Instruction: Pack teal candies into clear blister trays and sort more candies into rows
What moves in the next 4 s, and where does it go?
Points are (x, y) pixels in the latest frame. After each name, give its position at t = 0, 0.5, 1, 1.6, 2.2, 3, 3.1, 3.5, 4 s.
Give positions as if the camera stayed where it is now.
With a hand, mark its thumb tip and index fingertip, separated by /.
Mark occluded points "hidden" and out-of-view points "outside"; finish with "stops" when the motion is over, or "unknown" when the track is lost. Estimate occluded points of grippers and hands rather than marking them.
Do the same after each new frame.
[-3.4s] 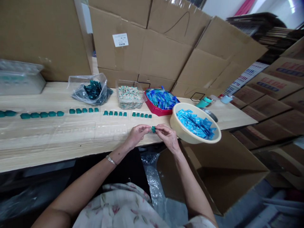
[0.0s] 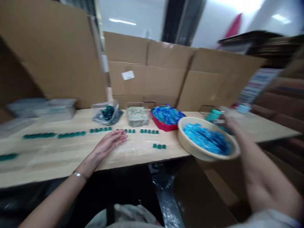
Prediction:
handful of teal candies: hidden hidden hidden hidden (108, 110) (126, 142) (127, 143) (132, 143) (128, 150)
teal candy: hidden hidden hidden hidden hidden (134, 138) (137, 137) (138, 143) (150, 145)
left hand: (121, 136)/(123, 133) (97, 118)/(99, 117) (114, 120)/(114, 118) (112, 117)/(114, 116) (110, 103)/(112, 106) (127, 133)/(131, 133) (129, 135)/(132, 134) (137, 143)/(138, 141) (134, 149)/(135, 149)

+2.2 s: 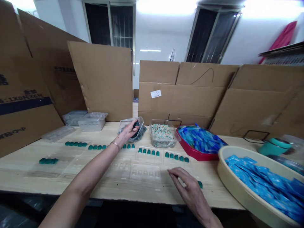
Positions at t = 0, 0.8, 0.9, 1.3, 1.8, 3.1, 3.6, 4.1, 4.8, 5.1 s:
handful of teal candies: (136, 125) (155, 168) (156, 170) (160, 171) (157, 180) (163, 185) (161, 176) stops
teal candy: hidden (163, 165) (167, 164) (169, 173) (183, 178) hidden hidden hidden hidden hidden
teal candy: hidden hidden hidden hidden hidden hidden (168, 172) (169, 174) (166, 173) (167, 178)
left hand: (139, 119)/(140, 122) (156, 158)/(160, 158) (159, 160)/(161, 159) (167, 173)/(168, 169) (165, 182)/(165, 180) (167, 173)/(172, 176) (170, 176)/(169, 176) (170, 177)/(170, 176) (164, 174)/(166, 172) (166, 178)/(166, 180)
right hand: (174, 175)/(168, 173) (168, 169)/(168, 164) (171, 168)/(171, 164) (173, 174)/(172, 169) (186, 179)/(184, 177) (171, 178)/(168, 172) (175, 176)/(170, 174) (176, 178)/(171, 177) (171, 179)/(164, 170) (172, 183)/(165, 176)

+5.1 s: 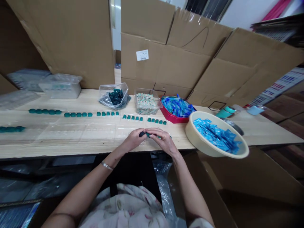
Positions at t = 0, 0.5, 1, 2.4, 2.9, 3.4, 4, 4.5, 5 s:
handful of teal candies: (142, 134) (136, 137) (132, 135) (135, 129) (139, 131) (139, 129) (130, 135) (126, 140) (125, 138)
teal candy: hidden hidden hidden (143, 125) (144, 127) (144, 127) (143, 130) (139, 133) (138, 134)
left hand: (147, 135)/(147, 136) (145, 137)/(144, 140) (135, 125)/(140, 126) (142, 128)/(143, 128) (142, 131)/(143, 131) (143, 129)/(144, 127) (136, 134)/(136, 133) (131, 140)/(132, 139) (128, 127)/(133, 129)
right hand: (151, 136)/(147, 132) (152, 134)/(151, 132) (148, 137)/(147, 136) (145, 129)/(143, 124) (146, 130)/(143, 127) (146, 131)/(143, 130) (145, 130)/(143, 128) (140, 133)/(138, 135) (138, 132)/(136, 130)

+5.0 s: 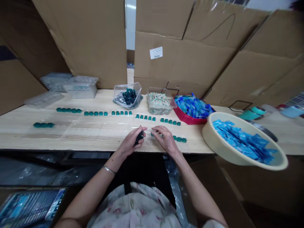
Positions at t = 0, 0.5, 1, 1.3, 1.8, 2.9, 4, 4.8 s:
handful of teal candies: (139, 137) (141, 133) (141, 129) (141, 128) (141, 126) (135, 132) (137, 135) (137, 130)
right hand: (152, 132)/(150, 130) (148, 130)/(148, 128) (153, 128)/(151, 129) (155, 127)/(152, 128) (151, 126)/(149, 127) (150, 128)/(149, 127) (144, 131)/(142, 127) (145, 128)/(143, 124)

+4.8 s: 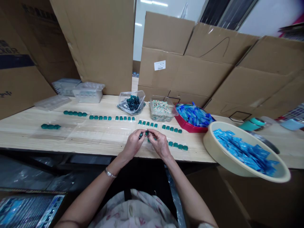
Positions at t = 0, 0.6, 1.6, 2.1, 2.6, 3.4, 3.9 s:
handful of teal candies: (141, 136) (141, 135) (132, 142) (137, 140) (136, 138) (135, 136) hidden
teal candy: (147, 132) (147, 133) (144, 139) stops
teal candy: hidden hidden hidden hidden (144, 128) (142, 132) (140, 136)
left hand: (146, 135)/(148, 133) (145, 135)/(147, 132) (139, 141)/(140, 140) (139, 128)/(145, 135) unknown
right hand: (149, 134)/(146, 130) (149, 135)/(147, 131) (145, 140)/(143, 140) (141, 134)/(139, 131) (146, 131)/(145, 127) (145, 133)/(143, 128) (141, 136)/(139, 135)

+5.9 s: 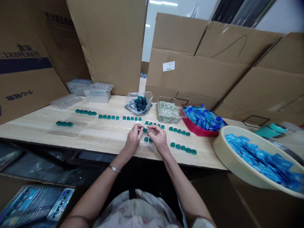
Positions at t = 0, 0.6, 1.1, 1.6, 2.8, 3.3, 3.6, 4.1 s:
handful of teal candies: (139, 131) (131, 121) (115, 110) (142, 128) (143, 131) (142, 132) (141, 133) hidden
teal candy: (145, 130) (140, 123) (148, 127) (151, 125) (149, 127) (149, 129) (148, 130) (143, 135)
left hand: (143, 129)/(143, 128) (135, 118)/(134, 117) (122, 109)/(121, 108) (150, 127)/(148, 126) (149, 130)/(149, 131) (145, 132)/(146, 132) (144, 133)/(146, 134) (138, 145)/(141, 144)
right hand: (148, 131)/(148, 128) (143, 126)/(143, 123) (151, 128)/(152, 125) (154, 128)/(154, 124) (153, 131)/(150, 131) (150, 131)/(150, 125) (150, 131)/(148, 126) (145, 136)/(142, 134)

